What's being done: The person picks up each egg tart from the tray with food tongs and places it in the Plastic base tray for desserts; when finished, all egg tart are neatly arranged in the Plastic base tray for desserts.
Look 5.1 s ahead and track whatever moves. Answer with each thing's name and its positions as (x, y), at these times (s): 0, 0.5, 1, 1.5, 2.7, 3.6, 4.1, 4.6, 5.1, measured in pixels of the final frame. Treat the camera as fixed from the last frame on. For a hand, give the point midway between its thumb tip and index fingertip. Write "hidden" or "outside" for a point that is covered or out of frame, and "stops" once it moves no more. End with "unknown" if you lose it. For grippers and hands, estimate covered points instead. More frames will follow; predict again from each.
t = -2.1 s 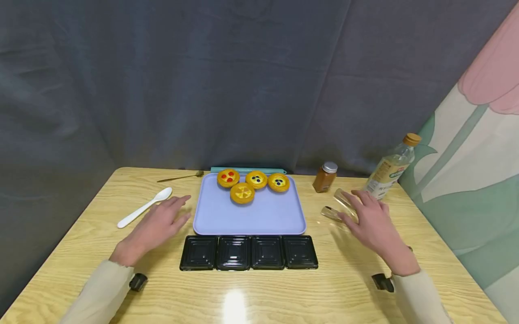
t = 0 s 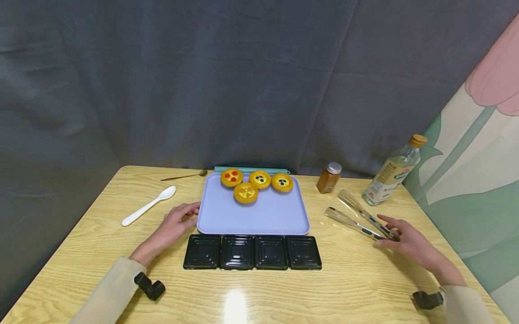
metal food tongs: (362, 219) (360, 217) (361, 218) (356, 218) (315, 200) (301, 192) (300, 190) (301, 190) (305, 194)
right hand: (382, 229) (376, 228) (378, 229) (373, 225) (335, 209) (321, 200) (319, 200) (321, 200) (326, 204)

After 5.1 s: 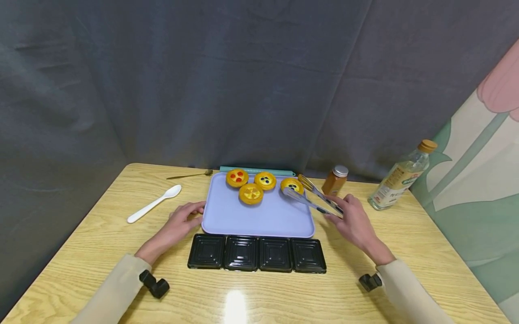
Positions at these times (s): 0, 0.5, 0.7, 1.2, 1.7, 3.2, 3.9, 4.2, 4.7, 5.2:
metal food tongs: (313, 197) (321, 209) (323, 213) (330, 232) (340, 250) (349, 266) (341, 239) (333, 229) (321, 213) (311, 200)
blueberry egg tart: (291, 188) (295, 197) (296, 201) (298, 216) (302, 232) (310, 250) stops
right hand: (331, 207) (340, 218) (343, 222) (349, 238) (356, 257) (369, 276) (361, 250) (352, 238) (341, 222) (330, 210)

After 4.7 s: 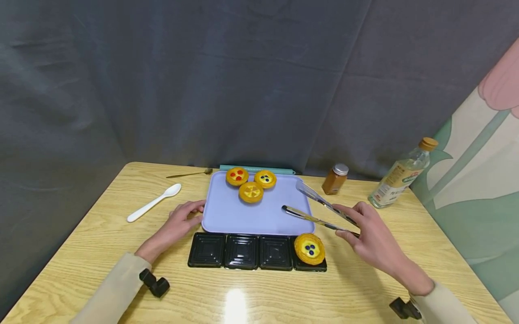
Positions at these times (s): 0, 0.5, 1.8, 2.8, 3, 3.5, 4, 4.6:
metal food tongs: (321, 212) (311, 199) (294, 188) (284, 183) (285, 183) (284, 183) (287, 184) (295, 191)
right hand: (341, 220) (331, 208) (314, 196) (304, 191) (304, 190) (303, 191) (306, 192) (314, 199)

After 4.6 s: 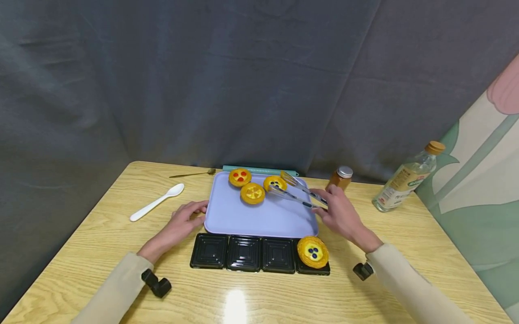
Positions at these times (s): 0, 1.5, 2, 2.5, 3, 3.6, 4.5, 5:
metal food tongs: (298, 193) (314, 230) (316, 248) (315, 258) (315, 259) (316, 260) (317, 250) (312, 238)
blueberry egg tart: (275, 185) (280, 219) (278, 237) (277, 246) stops
right hand: (317, 201) (333, 238) (335, 257) (335, 268) (335, 269) (335, 270) (335, 260) (332, 250)

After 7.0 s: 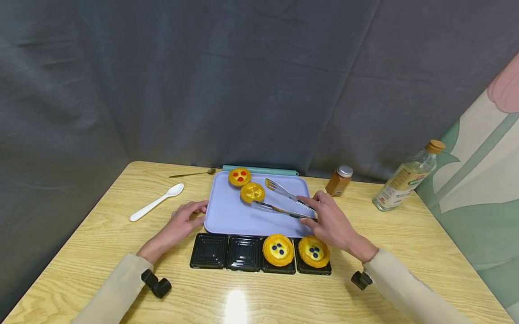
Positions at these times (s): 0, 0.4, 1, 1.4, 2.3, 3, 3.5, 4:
metal food tongs: (285, 202) (281, 199) (277, 198) (277, 198) (278, 205) (281, 214) (282, 229) (284, 245)
egg tart with yellow fruit wedges: (252, 193) (252, 193) (252, 193) (253, 193) (253, 199) (250, 209) (248, 222) (247, 240)
right hand: (304, 210) (299, 207) (296, 206) (295, 206) (297, 212) (301, 222) (303, 236) (304, 251)

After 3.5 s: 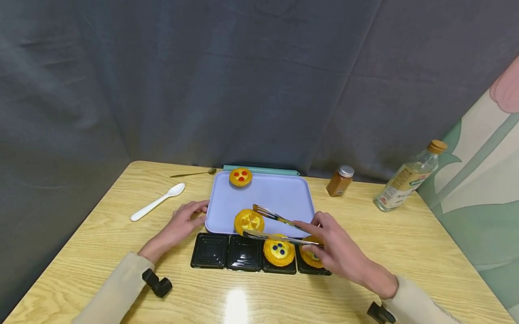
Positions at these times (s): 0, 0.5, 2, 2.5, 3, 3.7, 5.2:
metal food tongs: (283, 229) (285, 245) (286, 249) (287, 235) (284, 213) (280, 194) (264, 181)
egg tart with yellow fruit wedges: (249, 222) (247, 240) (246, 248) stops
right hand: (304, 236) (305, 251) (306, 255) (306, 242) (306, 221) (299, 202) (283, 187)

